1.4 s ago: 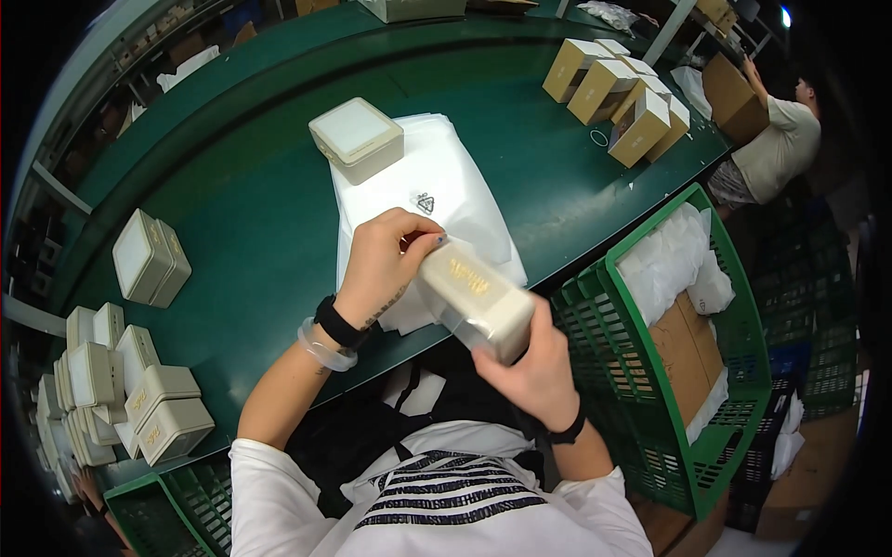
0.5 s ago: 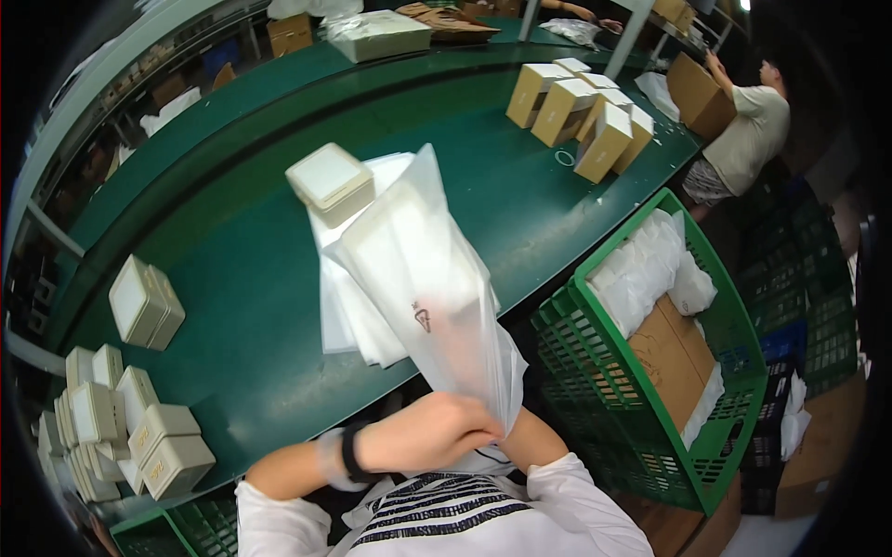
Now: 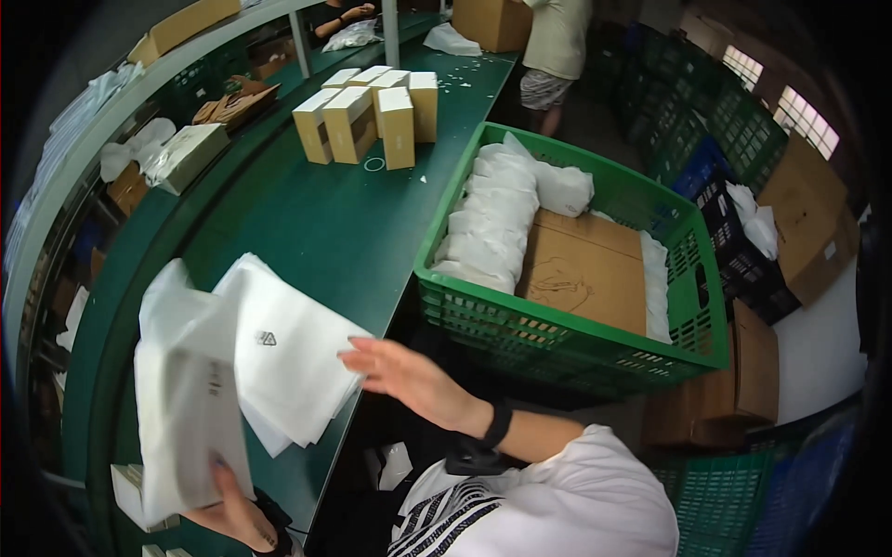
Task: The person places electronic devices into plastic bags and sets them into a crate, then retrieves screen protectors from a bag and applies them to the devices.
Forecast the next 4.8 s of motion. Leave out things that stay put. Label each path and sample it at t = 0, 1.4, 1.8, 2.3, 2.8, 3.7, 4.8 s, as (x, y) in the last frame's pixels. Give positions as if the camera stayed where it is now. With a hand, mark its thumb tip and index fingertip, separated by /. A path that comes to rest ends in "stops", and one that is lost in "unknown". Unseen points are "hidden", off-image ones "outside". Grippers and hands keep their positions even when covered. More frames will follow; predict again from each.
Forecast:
beige device with white screen: (137, 505) (137, 505) (137, 505) (137, 505) (129, 436) (366, 499) hidden
beige device with white screen: (164, 508) (164, 508) (164, 508) (164, 508) (154, 453) (169, 418) (169, 418)
right hand: (394, 345)/(367, 315) outside outside outside/(125, 541) (146, 513)/(114, 475) (361, 554)/(335, 481) outside

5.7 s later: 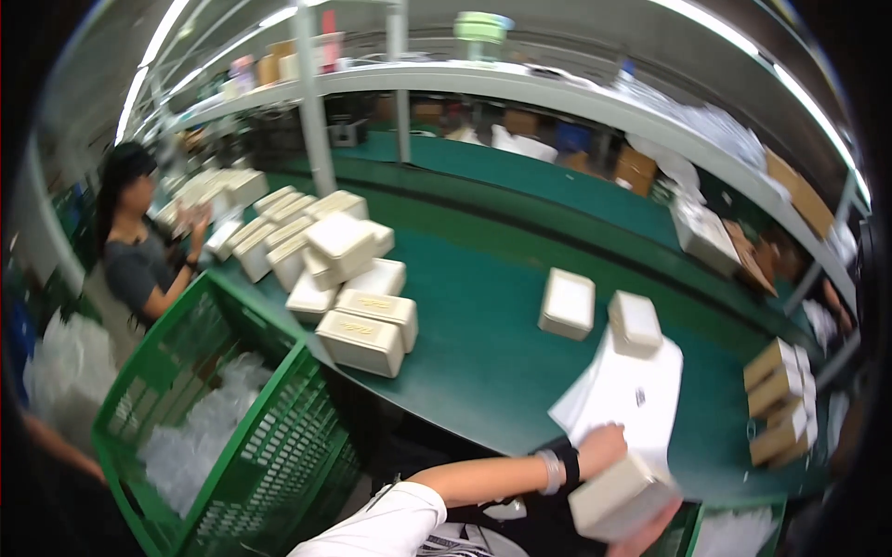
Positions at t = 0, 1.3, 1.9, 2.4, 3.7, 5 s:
beige device with white screen: (623, 499) (671, 440) (626, 462) (648, 445) (616, 450) hidden
beige device with white screen: (567, 304) (567, 304) (567, 304) (567, 304) (567, 304) (661, 436)
translucent white plastic bag: (634, 400) (621, 389) (628, 395) (644, 396) (612, 440) hidden
left hand: (610, 454)/(606, 454) (627, 430)/(621, 427) (636, 400)/(634, 400) (662, 416)/(664, 412) (636, 452)/(637, 429) (620, 440)/(676, 396)
right hand: (666, 494)/(668, 465) (697, 462)/(687, 440) (642, 473)/(661, 469) (678, 443)/(674, 436) (708, 508)/(703, 474) (764, 495)/(761, 485)

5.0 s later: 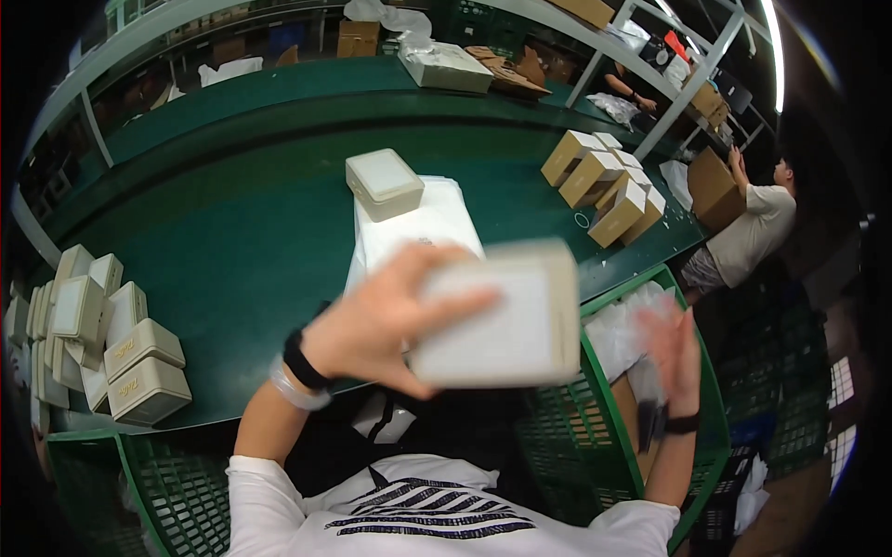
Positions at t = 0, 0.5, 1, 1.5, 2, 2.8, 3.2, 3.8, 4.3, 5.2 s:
beige device with white screen: (495, 316) (554, 397) (531, 350) (522, 353) (532, 362) (472, 347) (457, 331) (461, 317) (453, 268) (450, 434)
translucent white plastic bag: (418, 230) (418, 230) (428, 261) (427, 261) (429, 264) (426, 264) (429, 255) (430, 266) (462, 299) (477, 415)
left hand: (436, 367)/(483, 283) (454, 344)/(443, 331) (441, 319)/(438, 316) (442, 311)/(435, 307) (449, 317)/(436, 310) (436, 286)/(434, 289) (432, 271)/(436, 265) (447, 288)/(453, 279) (501, 412)/(507, 402) (511, 414)/(538, 363)
right hand: (670, 317)/(657, 304) (572, 431)/(552, 415) (543, 386)/(529, 362) (526, 383)/(521, 363) (534, 392)/(531, 372) (482, 372)/(497, 355) (478, 355)/(502, 307) (468, 319)/(472, 303) (465, 332)/(475, 315) (551, 450)/(554, 373)

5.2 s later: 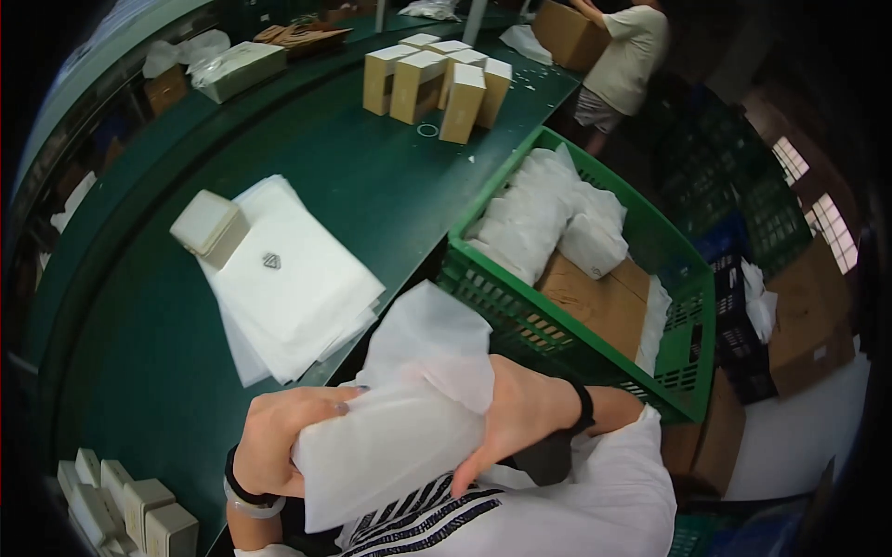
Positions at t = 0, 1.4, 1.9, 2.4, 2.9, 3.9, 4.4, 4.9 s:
beige device with gold logo: (171, 532) (171, 532) (178, 555) (186, 449) (180, 412) stops
beige device with gold logo: (146, 504) (146, 504) (144, 523) (157, 319) (167, 314) stops
beige device with white screen: (93, 523) (93, 523) (93, 523) (93, 523) hidden (132, 401) (133, 409) (133, 409)

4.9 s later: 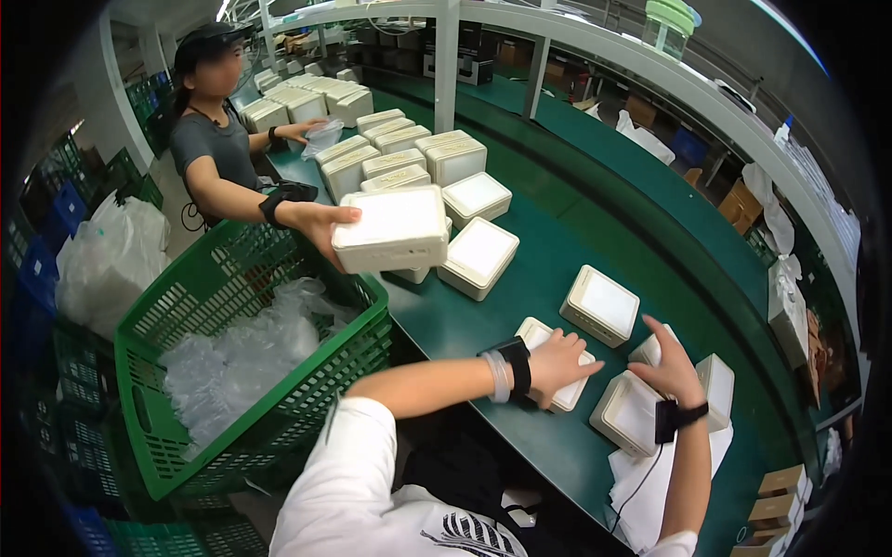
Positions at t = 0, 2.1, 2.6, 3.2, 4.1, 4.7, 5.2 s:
beige device with white screen: (392, 228) (512, 517) (499, 507) (541, 506) (551, 470) (579, 455) (597, 470)
clear screen cover: hidden (543, 519) (544, 522) (657, 511) (572, 479) (589, 470) (593, 485)
left hand: (541, 408)/(598, 363) (524, 516)/(532, 474) (505, 520)/(523, 496) (501, 481)/(543, 490) (526, 511)/(553, 486) (570, 490)/(569, 437) (586, 475)/(586, 421)
right hand: (631, 379)/(646, 321) (517, 554)/(556, 499) outside/(549, 520) (656, 547)/(658, 496) (538, 530)/(578, 483) (542, 506)/(611, 472) (600, 511)/(623, 481)

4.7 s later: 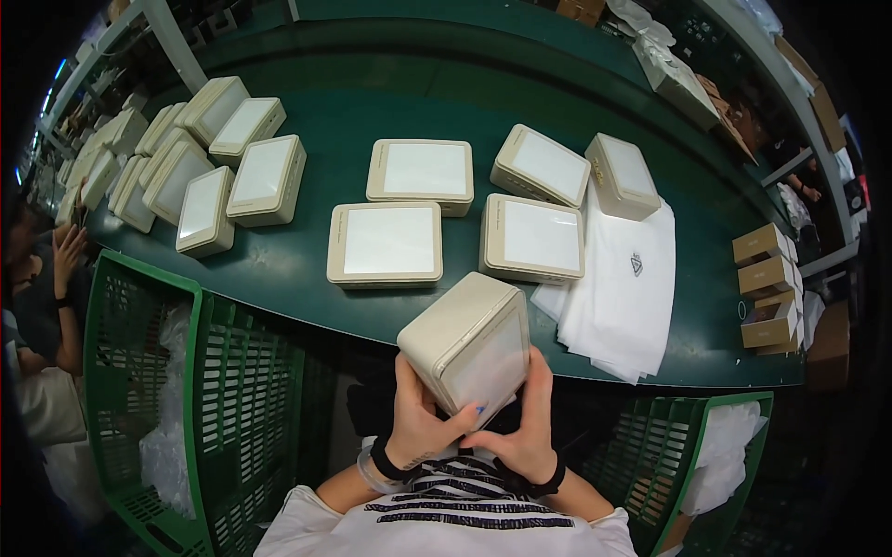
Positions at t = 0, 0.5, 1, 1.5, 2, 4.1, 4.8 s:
beige device with white screen: (467, 348) (494, 367) (533, 380) (740, 181) (700, 198) (183, 202) hidden
clear screen cover: (488, 366) (494, 397) (529, 417) (753, 179) (706, 193) hidden hidden
left hand: (474, 408)/(435, 337) (448, 419)/(433, 313) (504, 393)/(484, 333) (514, 357)/(514, 323) (393, 367)/(393, 345) (296, 410)/(302, 407) (216, 431)/(192, 415)
right hand: (461, 433)/(521, 354) (528, 424)/(549, 353) (560, 419)/(578, 356) (767, 212)/(748, 205) (722, 208)/(708, 210) (146, 441)/(142, 376) (190, 442)/(186, 440)

